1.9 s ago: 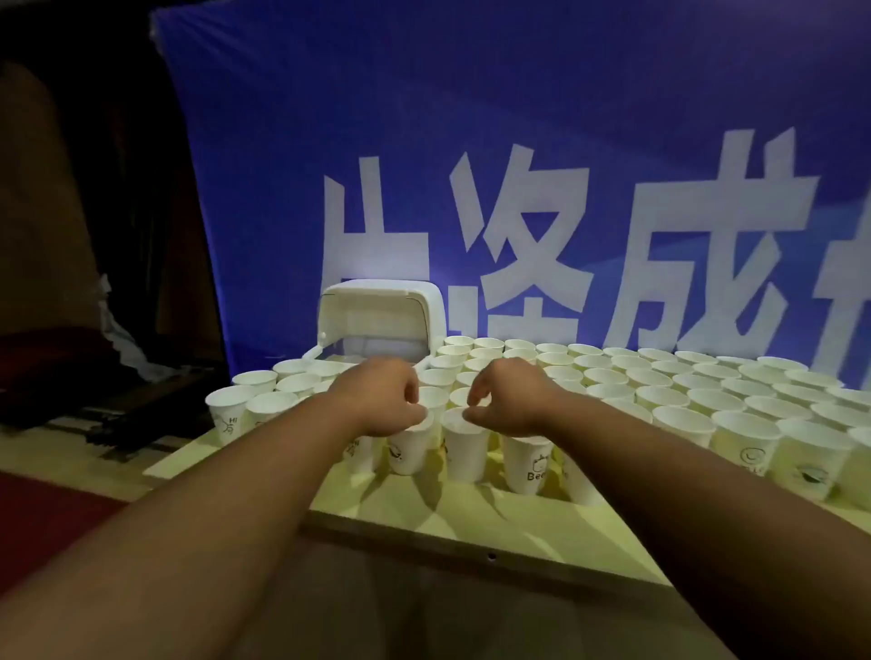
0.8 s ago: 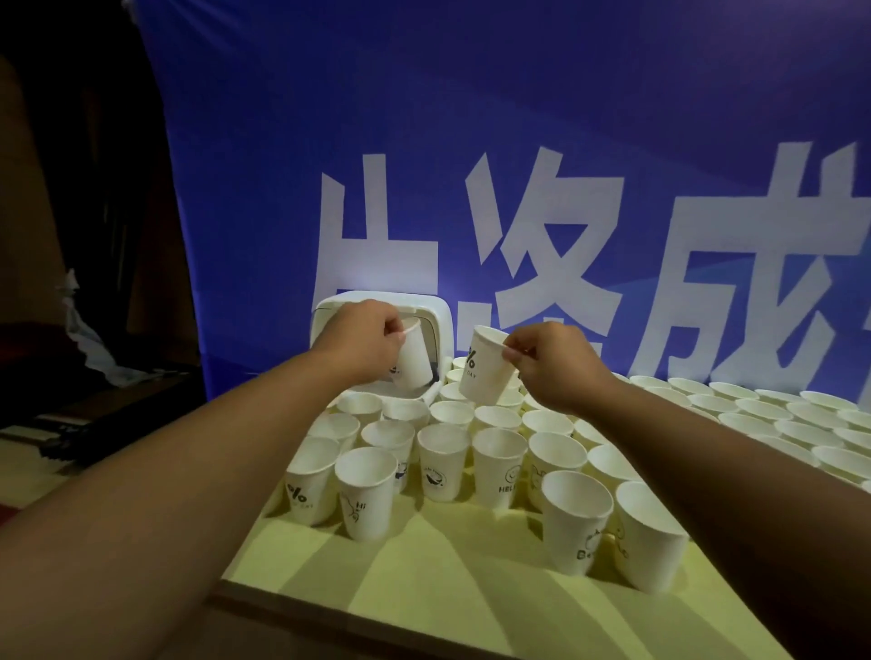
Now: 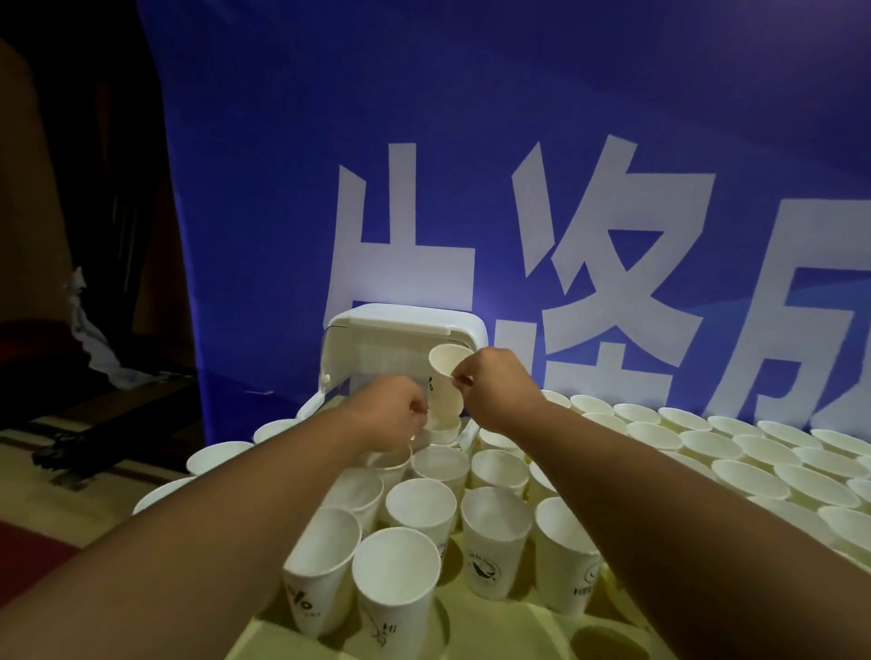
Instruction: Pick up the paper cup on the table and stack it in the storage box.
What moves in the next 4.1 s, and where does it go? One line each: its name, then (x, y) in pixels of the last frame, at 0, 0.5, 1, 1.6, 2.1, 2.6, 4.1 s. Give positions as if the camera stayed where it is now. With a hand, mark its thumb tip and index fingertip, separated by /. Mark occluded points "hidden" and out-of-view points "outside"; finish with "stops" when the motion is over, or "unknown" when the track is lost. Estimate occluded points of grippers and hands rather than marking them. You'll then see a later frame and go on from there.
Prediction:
white paper cup with percent sign: (446, 381) (426, 426) (428, 430) (428, 430) (428, 430) (428, 430) hidden
white paper cup with percent sign: (320, 572) (320, 572) (320, 572) (313, 613) (371, 490) (431, 385) hidden
white paper cup with Hi cartoon: (396, 592) (396, 592) (396, 592) (401, 588) (457, 466) (497, 361) (432, 413)
left hand: (422, 418)/(426, 423) (367, 457)/(352, 464) (353, 504)/(339, 513) (336, 577)/(326, 582) (365, 426)/(359, 450) (422, 371)/(421, 383) (356, 432)/(345, 444)
right hand: (458, 386)/(454, 377) (445, 440)/(437, 435) (419, 447)/(411, 449) (394, 630)/(394, 598) (483, 431)/(481, 465) (511, 358)/(509, 352) (432, 427)/(430, 417)

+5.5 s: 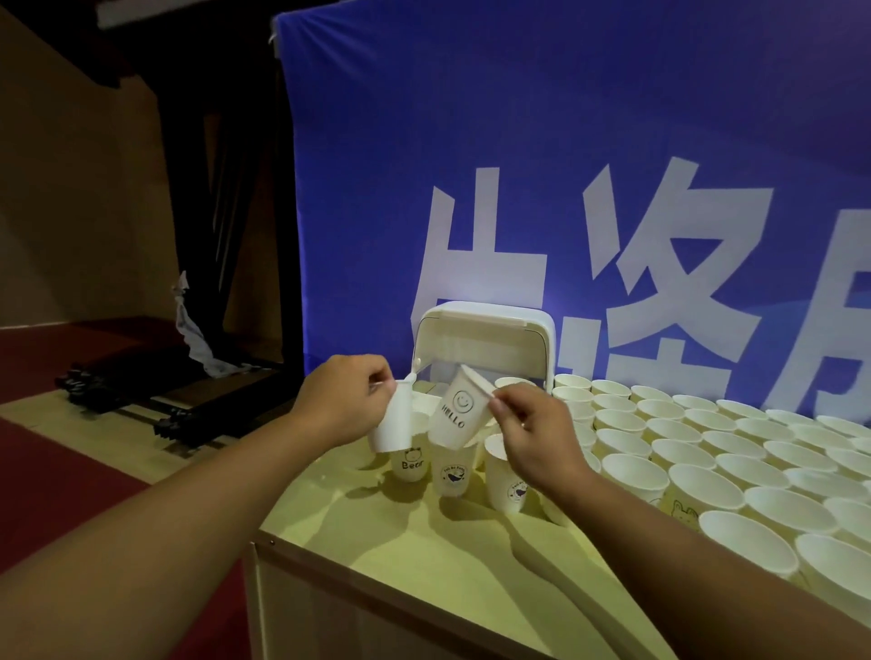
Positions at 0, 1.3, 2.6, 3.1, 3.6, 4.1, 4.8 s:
white paper cup with Hi cartoon: (391, 416) (515, 398) hidden hidden hidden hidden hidden
white HELLO smiley paper cup: (460, 407) (522, 349) (527, 388) (527, 388) (527, 388) hidden hidden
white Bear paper cup: hidden hidden (740, 572) (744, 577) (723, 538) (568, 399) (515, 364)
white HELLO smiley paper cup: hidden hidden (845, 607) (864, 619) (817, 579) (637, 408) (560, 331)
left hand: (391, 380)/(386, 390) (497, 401)/(498, 403) (632, 463)/(627, 470) (729, 551)/(729, 547) (709, 492)/(702, 503) (561, 364)/(558, 377) (505, 360)/(501, 367)
right hand: (492, 402)/(485, 407) (531, 358)/(529, 350) (676, 457)/(677, 461) (838, 566)/(831, 556) (791, 514)/(798, 519) (658, 373)/(659, 381) (578, 334)/(576, 328)

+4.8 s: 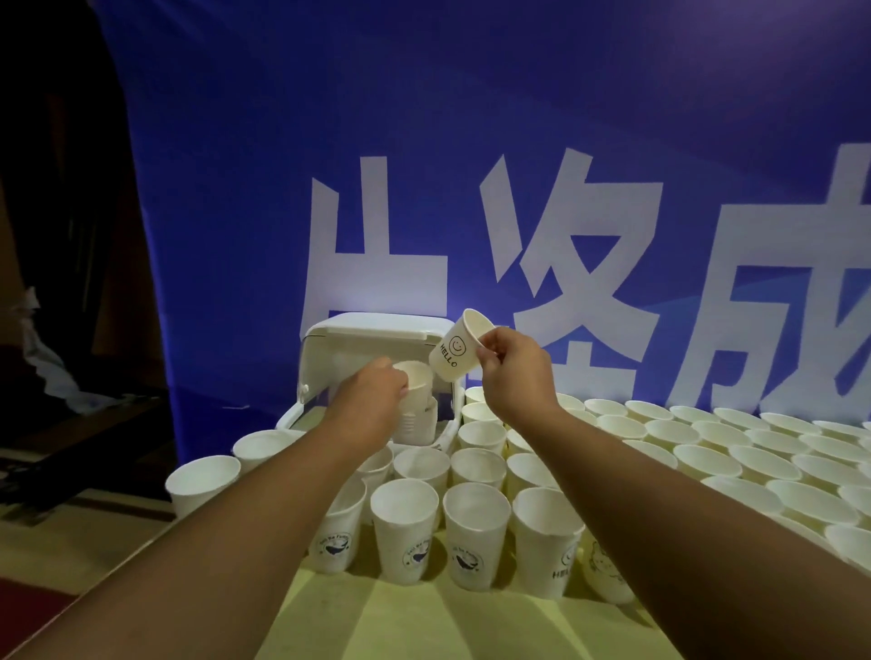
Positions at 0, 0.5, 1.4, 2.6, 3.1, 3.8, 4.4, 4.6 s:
white HELLO smiley paper cup: (460, 346) (422, 383) (413, 405) (413, 405) hidden hidden hidden hidden
white HELLO smiley paper cup: (548, 542) (548, 542) (548, 542) (546, 480) (433, 355) (422, 399) hidden hidden
white paper cup with rabbit cartoon: (608, 565) hidden hidden (613, 488) (504, 379) (427, 353) (417, 396) (417, 396)
left hand: (399, 385)/(396, 394) (394, 414)/(405, 405) (392, 477)/(388, 487) (536, 443)/(535, 454) (418, 352)/(423, 364) (403, 394)/(410, 401) (396, 432)/(409, 431) (441, 465)/(454, 463)
right hand: (480, 349)/(477, 341) (437, 389)/(432, 375) (454, 441)/(452, 440) (620, 445)/(610, 458) (517, 358)/(516, 363) (439, 347)/(436, 349) (430, 400)/(421, 376) (475, 410)/(475, 415)

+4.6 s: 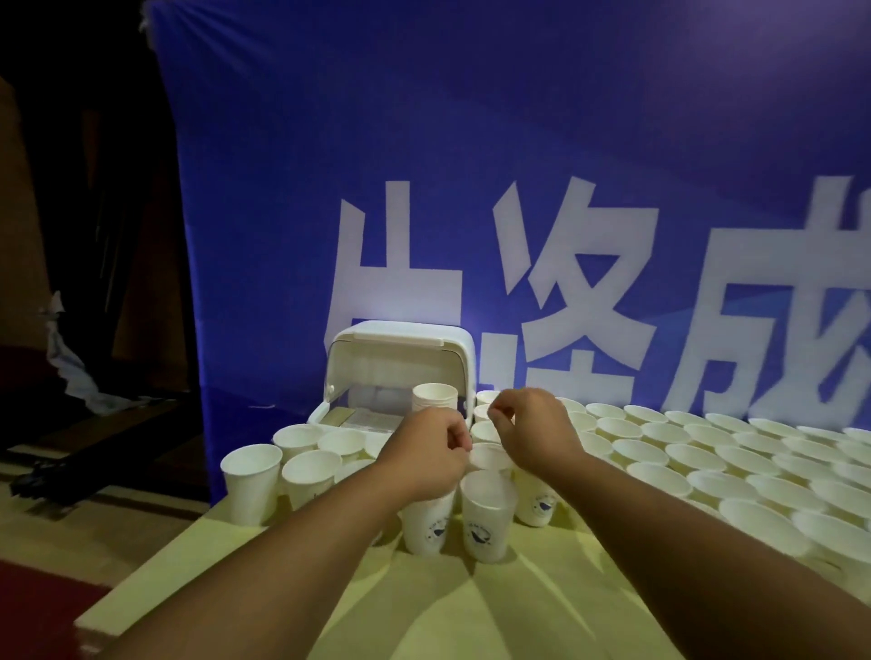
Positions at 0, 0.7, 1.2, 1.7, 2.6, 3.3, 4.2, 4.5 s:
white paper cup with whale logo: (487, 514) (502, 526) (505, 477) (434, 378) (439, 394) hidden hidden hidden
white HELLO smiley paper cup: hidden (710, 581) (614, 483) (503, 371) (446, 349) (436, 387) stops
white paper cup with whale logo: (369, 500) (369, 500) (369, 500) (369, 500) (369, 500) (369, 500) (374, 469) (402, 394)
white paper cup with whale logo: (427, 520) (427, 520) (427, 520) (427, 520) (427, 520) (427, 520) (433, 486) (455, 388)
left hand: (459, 452)/(470, 450) (507, 518)/(513, 518) (505, 453)/(508, 466) (423, 373)/(426, 380) (422, 412)/(433, 398) (389, 439)/(383, 442) (391, 435)/(377, 439) (382, 376)/(379, 384)
right hand: (488, 408)/(488, 412) (665, 527)/(668, 513) (605, 454)/(604, 454) (515, 364)/(510, 362) (457, 340)/(448, 340) (435, 392)/(426, 376) (433, 446)/(435, 448) (470, 358)/(469, 367)

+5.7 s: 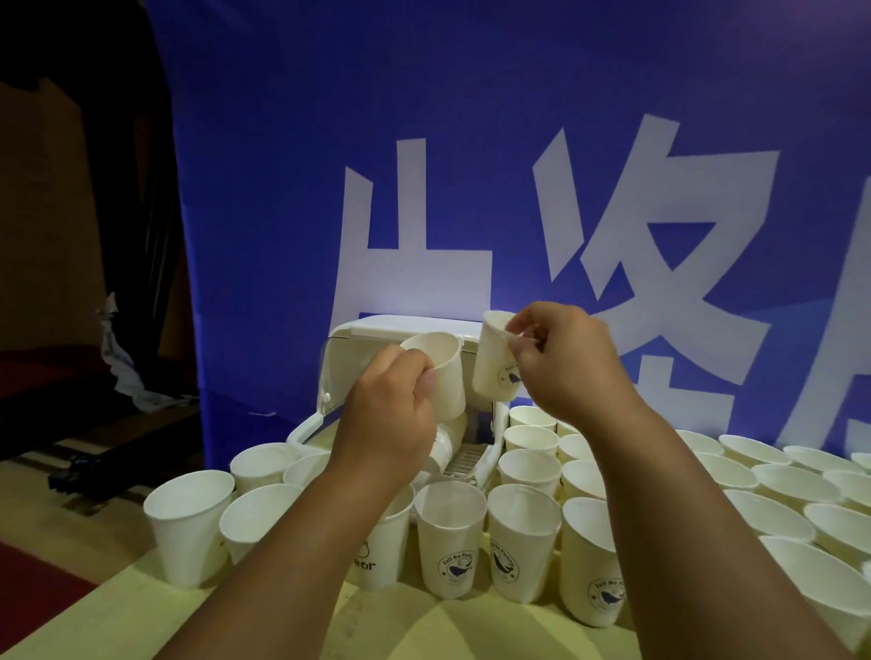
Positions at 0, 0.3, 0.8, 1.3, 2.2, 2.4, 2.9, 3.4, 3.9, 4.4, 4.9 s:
white paper cup with whale logo: (437, 376) (446, 382) (505, 386) (561, 384) (523, 374) (515, 370) (462, 331) (457, 386) hidden hidden hidden
white paper cup with whale logo: (498, 357) (482, 388) (550, 400) (608, 416) (571, 403) (554, 398) (522, 333) (505, 315) (464, 368) (444, 392) (447, 391)
white Bear paper cup: (257, 521) (257, 521) (257, 521) (257, 521) (257, 521) (257, 521) (257, 521) (257, 521) (257, 521) (257, 521) (257, 546)
stack of nested white paper cups: (440, 449) (440, 449) (440, 449) (459, 438) (456, 427) (455, 427) (456, 425) (457, 422) (453, 428) (445, 426) (445, 426)
left hand: (426, 364)/(430, 372) (437, 367)/(439, 366) (430, 394)/(425, 400) (483, 442)/(455, 403) (465, 441)/(440, 412) (465, 426)/(448, 388) (472, 332)/(452, 330) (450, 406)/(447, 392) (452, 419)/(430, 391) (377, 408)/(371, 423) (214, 486)/(231, 469)
right hand: (511, 339)/(505, 323) (469, 374)/(438, 344) (546, 364)/(526, 358) (597, 384)/(589, 359) (559, 369)/(550, 348) (550, 365)/(539, 345) (530, 323)/(523, 275) (525, 313)/(518, 292) (491, 371)/(472, 364) (455, 415)/(439, 392) (295, 505)/(283, 471)

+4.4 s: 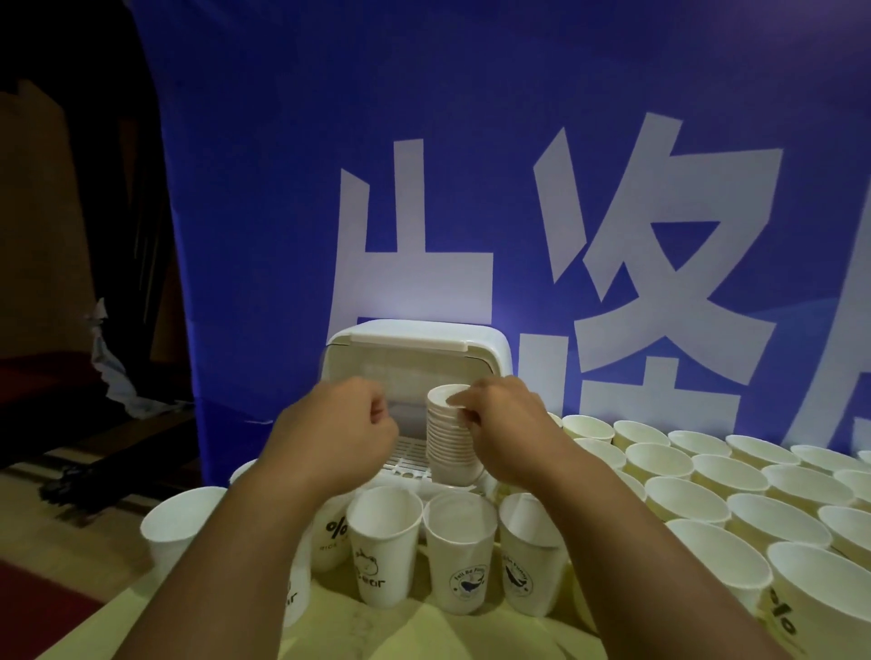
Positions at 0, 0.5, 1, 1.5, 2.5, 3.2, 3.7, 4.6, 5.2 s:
white paper cup: (180, 527) (200, 553) (200, 535) (408, 334) (460, 411) hidden hidden hidden hidden
white Bear paper cup: (295, 578) (266, 568) (267, 526) (487, 333) (469, 353) (447, 391) (449, 392) hidden hidden
white paper cup with percent sign: (331, 528) (331, 528) (331, 528) (331, 528) (331, 528) (323, 529) (317, 529) (368, 354) (438, 372)
white Bear paper cup: (384, 544) (384, 544) (384, 544) (384, 544) (384, 544) (384, 544) (383, 549) (453, 354) (513, 306)
stack of nested white paper cups: (452, 437) (452, 437) (452, 437) (452, 437) (466, 448) (444, 441) stops
left hand: (382, 419)/(376, 435) (215, 506)/(232, 488) (199, 497)/(199, 516) (396, 325)/(401, 338) (465, 418)/(446, 392) (412, 402)/(416, 404) (307, 475)/(313, 473) (362, 344)/(359, 353) (419, 380)/(426, 367)
right hand: (462, 424)/(444, 400) (301, 526)/(287, 489) (300, 509)/(289, 509) (515, 319)/(506, 318) (492, 341)/(485, 336) (463, 419)/(442, 401) (370, 529)/(377, 512) (481, 334)/(472, 342) (544, 311)/(542, 296)

